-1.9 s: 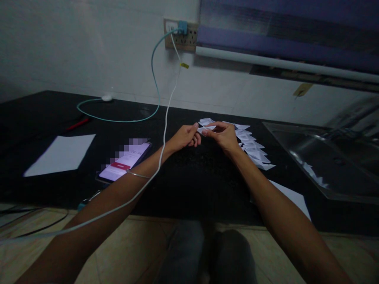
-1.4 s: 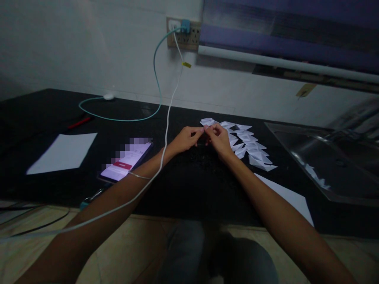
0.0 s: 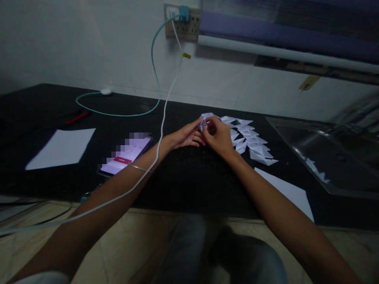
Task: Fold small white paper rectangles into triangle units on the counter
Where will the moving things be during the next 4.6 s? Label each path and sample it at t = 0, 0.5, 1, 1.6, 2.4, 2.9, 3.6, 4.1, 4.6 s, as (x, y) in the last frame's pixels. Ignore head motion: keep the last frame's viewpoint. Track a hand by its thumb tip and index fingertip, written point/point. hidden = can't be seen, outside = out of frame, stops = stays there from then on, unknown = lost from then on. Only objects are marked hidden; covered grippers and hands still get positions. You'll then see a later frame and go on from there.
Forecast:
small folded white paper boat: (203, 125) (200, 127) (202, 124) (200, 127) (202, 128) (200, 115) (196, 116) (200, 122) (200, 124)
left hand: (203, 117)/(208, 138) (201, 121)/(203, 138) (204, 116)/(211, 133) (208, 124)/(206, 136) (203, 122)/(199, 127) (192, 105)/(192, 110) (202, 111)/(199, 129) (207, 118)/(198, 136) (200, 114)/(202, 136)
right hand: (203, 126)/(202, 124) (200, 127)/(203, 129) (201, 127)/(199, 129) (205, 122)/(205, 128) (205, 122)/(205, 125) (208, 117)/(211, 119) (206, 120)/(208, 122) (209, 123)/(205, 120) (198, 127)/(202, 130)

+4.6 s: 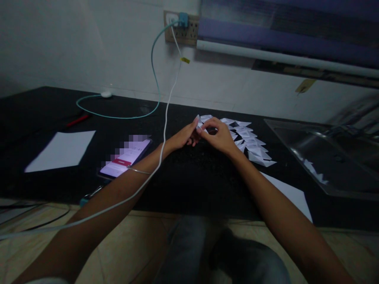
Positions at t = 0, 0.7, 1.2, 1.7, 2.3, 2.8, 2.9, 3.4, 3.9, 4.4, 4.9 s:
left hand: (199, 116)/(201, 138) (201, 119)/(199, 141) (205, 127)/(198, 142) (202, 121)/(201, 136) (199, 116)/(196, 132) (195, 119)/(198, 127) (197, 122)/(200, 129) (198, 130)/(199, 131) (196, 132)/(197, 132) stops
right hand: (198, 129)/(201, 132) (199, 130)/(200, 132) (201, 129)/(202, 134) (203, 124)/(206, 126) (199, 132)/(200, 130) (204, 131)/(200, 131) (204, 133)/(200, 133) (209, 132)/(205, 133) (196, 142)/(198, 140) (199, 137)/(202, 135) (211, 128)/(208, 122)

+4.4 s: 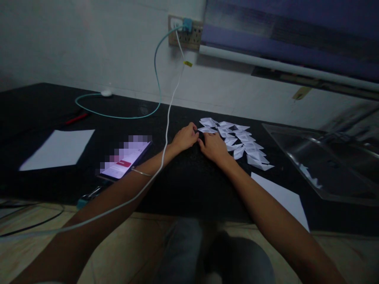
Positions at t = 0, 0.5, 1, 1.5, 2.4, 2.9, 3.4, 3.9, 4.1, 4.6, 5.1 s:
white paper rectangle: (283, 198) (283, 198) (283, 198) (276, 201) (282, 207) (303, 192) (213, 148) (207, 153) (210, 186) (222, 207) (223, 172)
left hand: (197, 134)/(197, 131) (197, 133)/(196, 133) (197, 135)/(197, 136) (198, 135)/(197, 137) (197, 136)/(197, 138) (198, 134)/(198, 138) (197, 113)/(205, 125) unknown
right hand: (199, 139)/(201, 138) (213, 131)/(209, 125) (284, 222)/(267, 213) (281, 217)/(272, 216) (280, 196)/(296, 212) (313, 176)/(325, 196) (223, 128)/(231, 141) (203, 122)/(208, 128) (204, 121)/(207, 128) (208, 126)/(211, 121) (210, 123)/(210, 130)

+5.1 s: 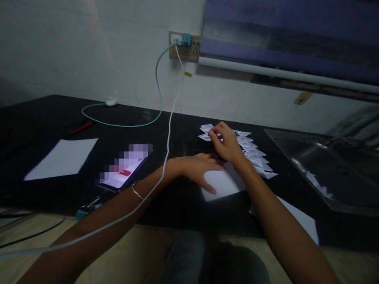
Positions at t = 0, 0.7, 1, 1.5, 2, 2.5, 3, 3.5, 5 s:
white paper rectangle: (224, 181) (215, 165) (205, 143) (205, 137) (207, 146) (205, 136) (202, 145) (201, 157) (193, 131)
left hand: (215, 190)/(226, 171) (212, 158)/(216, 152) (203, 136)/(206, 135) (204, 139)/(211, 141) unknown
right hand: (209, 131)/(210, 138) (217, 126)/(214, 132) (225, 138)/(213, 124) (213, 136)/(214, 129) (211, 139)/(214, 131) (209, 135)/(214, 131) (205, 140)/(208, 134) (202, 148)/(203, 141) (203, 134)/(201, 139)

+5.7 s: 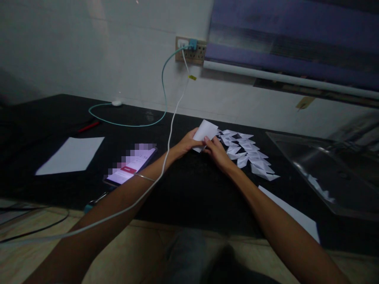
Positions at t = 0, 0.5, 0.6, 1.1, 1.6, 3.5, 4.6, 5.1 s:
white paper rectangle: (205, 135) (205, 139) (205, 138) (205, 139) (204, 137) (207, 135) (212, 127) (208, 127)
left hand: (208, 144)/(207, 133) (206, 142)/(207, 140) (206, 142)/(206, 140) (207, 141)/(207, 140) (208, 139)/(206, 139) (209, 140)/(206, 143) (209, 136)/(199, 149) (205, 131)/(198, 148)
right hand: (205, 137)/(202, 135) (206, 139)/(205, 137) (206, 139)/(206, 137) (206, 140)/(209, 143) (207, 139)/(207, 143) unknown

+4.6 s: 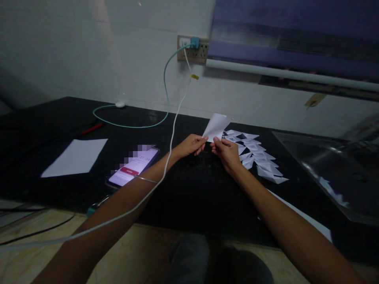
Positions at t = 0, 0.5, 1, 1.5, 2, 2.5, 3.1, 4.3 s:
white paper rectangle: (216, 128) (211, 128) (209, 132) (205, 135) (201, 138) (204, 139) (209, 143) (211, 144)
left hand: (212, 137)/(202, 150) (208, 132)/(200, 149) (210, 134)/(202, 149) (202, 125)/(200, 144) (195, 120)/(197, 138) (199, 122)/(198, 140) (204, 138)/(205, 136) (209, 138)/(206, 144)
right hand: (212, 137)/(212, 142) (209, 138)/(210, 144) (205, 142)/(206, 148) (201, 147)/(204, 154) (199, 150)/(202, 158) (206, 142)/(204, 148) (215, 140)/(215, 135) (208, 141)/(208, 142)

